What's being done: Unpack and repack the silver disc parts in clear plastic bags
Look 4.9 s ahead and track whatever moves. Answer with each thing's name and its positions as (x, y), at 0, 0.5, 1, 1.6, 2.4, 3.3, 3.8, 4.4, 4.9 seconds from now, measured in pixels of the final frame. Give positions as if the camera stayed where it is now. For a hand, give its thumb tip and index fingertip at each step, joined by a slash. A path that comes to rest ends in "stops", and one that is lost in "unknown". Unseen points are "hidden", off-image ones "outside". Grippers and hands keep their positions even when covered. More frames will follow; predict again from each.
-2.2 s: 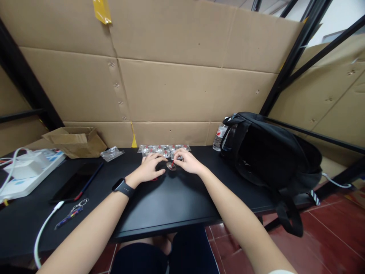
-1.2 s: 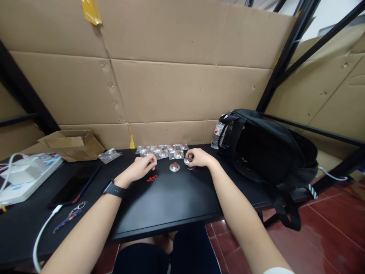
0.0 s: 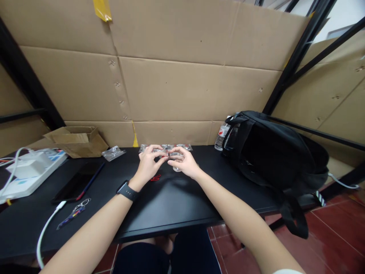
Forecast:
silver disc with red-capped stem: (177, 169) (177, 169) (177, 169) (177, 167) (176, 158) (172, 159) (176, 154) (176, 154) (184, 153)
silver disc with stem: (173, 157) (173, 157) (167, 158) (166, 167) (168, 157) (171, 159) (174, 154) (174, 154) (182, 153)
small clear plastic bag: (113, 153) (113, 153) (113, 153) (113, 153) (113, 153) (113, 153) (115, 152) (117, 153) (172, 162)
left hand: (167, 157)/(167, 157) (166, 156)/(166, 157) (163, 153)/(166, 154) (166, 165)/(167, 167) (166, 160)/(165, 161) (154, 153)/(155, 153) (118, 156)/(115, 156) (115, 157)/(114, 156) (167, 164)/(172, 157)
right hand: (169, 163)/(171, 154) (169, 161)/(170, 157) (170, 161)/(172, 163) (178, 168)/(176, 165) (173, 159)/(175, 160) (173, 157)/(171, 151) (176, 156)/(176, 148) (176, 156)/(176, 148) (184, 151)/(184, 143)

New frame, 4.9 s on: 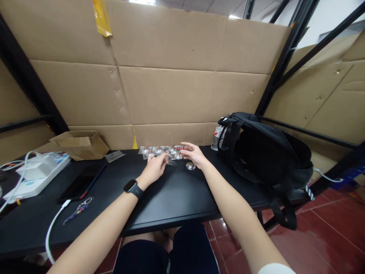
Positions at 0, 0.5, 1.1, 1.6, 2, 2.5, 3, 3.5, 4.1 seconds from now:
silver disc with red-capped stem: (181, 153) (185, 155) (181, 165) (176, 166) (173, 167) (170, 166) stops
silver disc with stem: (179, 153) (184, 155) (180, 164) (175, 166) (171, 167) (169, 166) stops
small clear plastic bag: (169, 161) (173, 165) (173, 166) (170, 168) (171, 169) (169, 168) (169, 163) stops
left hand: (165, 164)/(170, 157) (172, 172)/(175, 165) (170, 178)/(177, 173) (168, 180)/(177, 175) (166, 180)/(175, 177) (159, 170)/(168, 168) (164, 165)/(163, 165) (165, 166)/(166, 165) (162, 162)/(163, 164)
right hand: (181, 152)/(181, 144) (180, 161)/(177, 150) (180, 175)/(183, 171) (179, 172)/(176, 168) (174, 167)/(175, 161) (173, 165)/(172, 162) (174, 163)/(175, 163) (176, 170)/(171, 165) (170, 167)/(170, 163)

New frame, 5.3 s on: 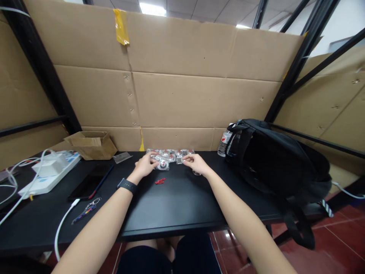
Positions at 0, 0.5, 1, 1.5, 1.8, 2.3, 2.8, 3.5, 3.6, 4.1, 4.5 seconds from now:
silver disc with stem: (196, 173) (196, 173) (196, 170) (197, 168) (196, 167) (195, 168) (189, 164) (179, 160) (179, 160) stops
small clear plastic bag: (122, 157) (122, 157) (122, 157) (120, 157) (127, 157) (140, 163) stops
small red cap: (161, 180) (161, 180) (161, 180) (161, 180) (161, 180) (161, 178) (161, 176) (171, 160) stops
right hand: (183, 163)/(182, 162) (187, 163)/(185, 162) (179, 169)/(176, 165) (195, 175)/(192, 165) (196, 175)/(192, 167) (196, 174)/(192, 167) (189, 172)/(184, 164) (177, 168)/(176, 157) (176, 167)/(176, 155) (173, 168)/(176, 158) (173, 167)/(176, 160)

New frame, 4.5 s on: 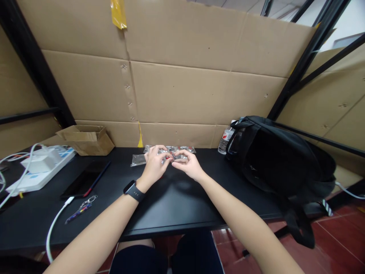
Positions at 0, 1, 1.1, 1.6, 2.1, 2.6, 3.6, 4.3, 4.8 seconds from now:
silver disc with stem: (177, 158) (174, 163) (173, 167) (178, 173) stops
silver disc with stem: hidden hidden hidden hidden (196, 171) (195, 170) (178, 159) (177, 158) (171, 165)
small red cap: (172, 159) (173, 163) (174, 166) (179, 172) stops
small red cap: (159, 179) (159, 179) (159, 179) (163, 175) (168, 171) (172, 165) (172, 159) (175, 158) (173, 165)
left hand: (170, 158)/(171, 159) (172, 158)/(173, 157) (171, 158)/(173, 156) (162, 178)/(161, 174) (167, 170)/(165, 171) (172, 166)/(171, 167) (170, 159)/(172, 159) (172, 158)/(173, 157) (174, 168)/(174, 167)
right hand: (174, 164)/(177, 157) (175, 163)/(176, 165) (177, 165)/(177, 167) (189, 173)/(186, 166) (198, 176)/(194, 166) (198, 176)/(192, 169) (173, 167)/(177, 158) (175, 160)/(176, 163) (175, 163)/(175, 164)

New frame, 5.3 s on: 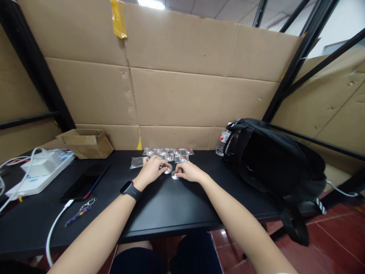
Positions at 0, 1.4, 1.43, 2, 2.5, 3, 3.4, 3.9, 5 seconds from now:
silver disc with stem: (176, 174) (180, 160) (181, 159) (192, 163) (192, 169) (189, 172) (184, 175) (181, 174) (180, 170)
silver disc with stem: (168, 169) (178, 160) (179, 159) (191, 162) (191, 169) (188, 172) (183, 175) (180, 174) (180, 170)
small clear plastic bag: (137, 162) (142, 159) (142, 156) (183, 172) (182, 172) (181, 172) (181, 174) (181, 176) (181, 170)
left hand: (168, 168)/(169, 169) (138, 163)/(137, 164) (139, 161)/(138, 162) (179, 184)/(181, 180) (180, 191)/(188, 184) (179, 192)/(189, 185) (179, 192)/(188, 185) (169, 183)/(181, 186) (175, 169)/(175, 169)
right hand: (178, 176)/(178, 175) (180, 159)/(180, 150) (181, 158)/(181, 150) (190, 169)/(185, 160) (194, 179)/(190, 173) (189, 184)/(188, 175) (187, 179)/(185, 170) (181, 173)/(179, 164) (187, 170)/(181, 169)

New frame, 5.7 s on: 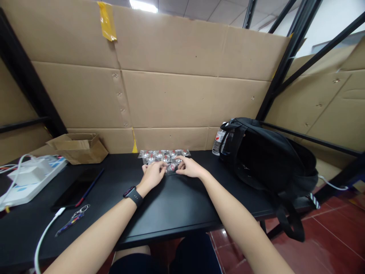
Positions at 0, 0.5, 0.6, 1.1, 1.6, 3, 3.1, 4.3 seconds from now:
left hand: (166, 167)/(167, 167) (164, 169)/(166, 169) (164, 171)/(167, 169) (147, 167)/(149, 161) (141, 184)/(140, 175) (138, 183)/(138, 176) (138, 183)/(138, 176) (152, 173)/(154, 168)
right hand: (177, 172)/(174, 161) (175, 165)/(175, 159) (176, 163)/(177, 158) (190, 164)/(189, 163) (197, 178)/(196, 172) (198, 178)/(197, 172) (198, 178)/(197, 172) (173, 171)/(170, 167)

